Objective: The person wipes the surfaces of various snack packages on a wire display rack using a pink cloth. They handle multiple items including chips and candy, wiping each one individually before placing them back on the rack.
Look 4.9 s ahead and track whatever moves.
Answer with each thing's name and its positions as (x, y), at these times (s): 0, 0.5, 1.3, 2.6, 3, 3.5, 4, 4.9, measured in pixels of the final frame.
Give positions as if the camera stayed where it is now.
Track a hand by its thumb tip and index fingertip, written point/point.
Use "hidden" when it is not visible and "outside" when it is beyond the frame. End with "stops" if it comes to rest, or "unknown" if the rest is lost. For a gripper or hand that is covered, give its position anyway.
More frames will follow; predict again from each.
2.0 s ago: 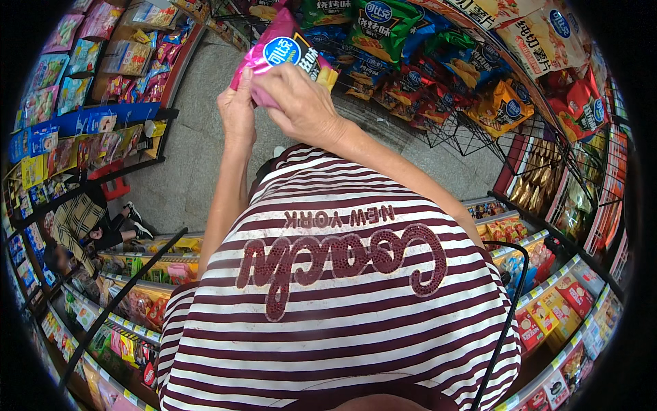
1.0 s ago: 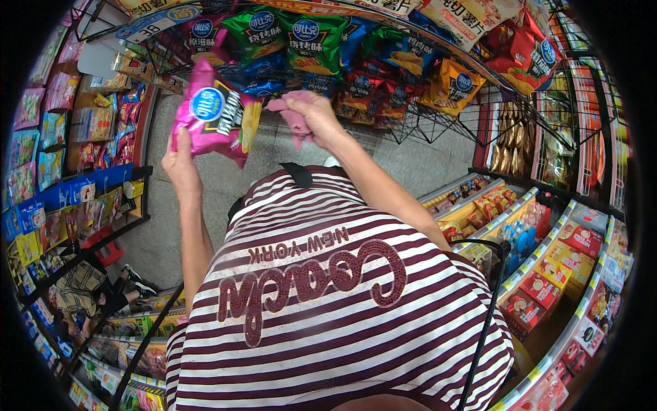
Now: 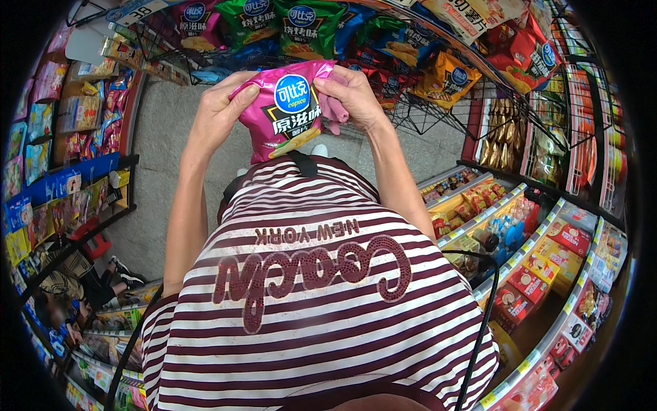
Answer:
pink Copico chip bag: (287, 108) (361, 62) (401, 52) stops
green Copico chip bag: (306, 30) (306, 30) (306, 30) (299, 33) (281, 42) (180, 110) (147, 162) (119, 188)
pink cleaning cloth: (332, 107) (396, 91) (418, 75) (350, 34) (338, 50) (300, 86) (286, 108) (216, 121)
left hand: (257, 89)/(262, 83) (240, 93)/(246, 92) (216, 130)/(224, 130) (206, 157)/(215, 154) (209, 153)/(217, 153) (203, 124)/(183, 98) (163, 126)/(157, 92) (70, 165)/(73, 167)
right hand: (317, 80)/(312, 83) (401, 63)/(398, 64) (428, 55)/(426, 54) (341, 4)/(345, 2) (326, 20)/(329, 22) (285, 53)/(286, 48) (265, 64)/(261, 61) (200, 73)/(196, 78)

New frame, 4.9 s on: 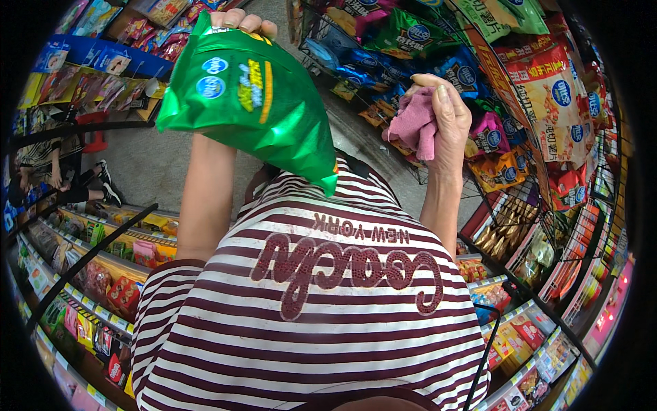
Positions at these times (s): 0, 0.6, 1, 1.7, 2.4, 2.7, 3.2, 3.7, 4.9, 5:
green Copico chip bag: (251, 98) (218, 92) (263, 63) (316, 52) (308, 63) (307, 59) (320, 54) (275, 65) (355, 98) (356, 98)
pink cleaning cloth: (414, 123) (270, 75) (265, 132) (327, 121) (374, 109) (391, 83) (314, 98) (366, 99) (354, 87) (360, 86)
left hand: (204, 25)/(213, 30) (181, 26)/(195, 30) (204, 7)/(226, 0) (237, 15)/(252, 10) (236, 36)/(258, 34) (240, 29)/(262, 31) (262, 25)/(282, 39) (197, 64)/(214, 56) (335, 71)/(338, 74) (337, 73)/(339, 75)
right hand: (437, 86)/(416, 77) (267, 59)/(268, 45) (284, 83)/(271, 83) (348, 78)/(320, 85) (391, 84)/(376, 83) (412, 67)/(397, 64) (315, 105)/(317, 85) (371, 90)/(369, 84) (357, 91)/(360, 77) (364, 88)/(367, 74)

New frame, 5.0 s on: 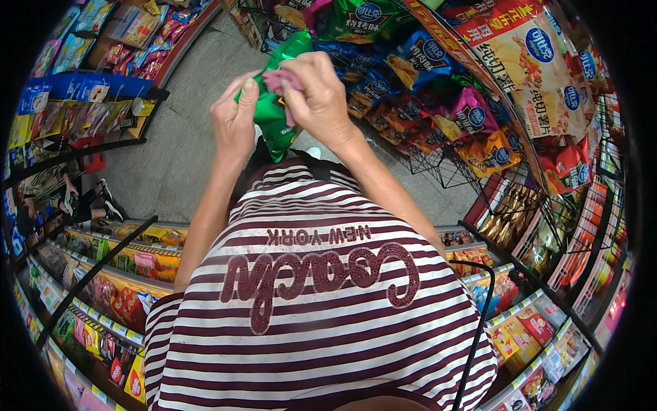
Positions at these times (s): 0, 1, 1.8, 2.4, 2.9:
green Copico chip bag: (277, 98) (300, 126) (384, 72) (423, 60) (415, 70)
pink cleaning cloth: (281, 84) (349, 129) (410, 108) (440, 90) (429, 100)
left hand: (249, 78)/(263, 77) (272, 95)/(284, 94) (255, 98)/(266, 102) (250, 106)/(258, 109) (252, 111)/(260, 116)
right hand: (288, 85)/(286, 69) (326, 107)/(319, 106) (425, 78)/(412, 84) (452, 69)/(447, 79) (436, 78)/(433, 86)

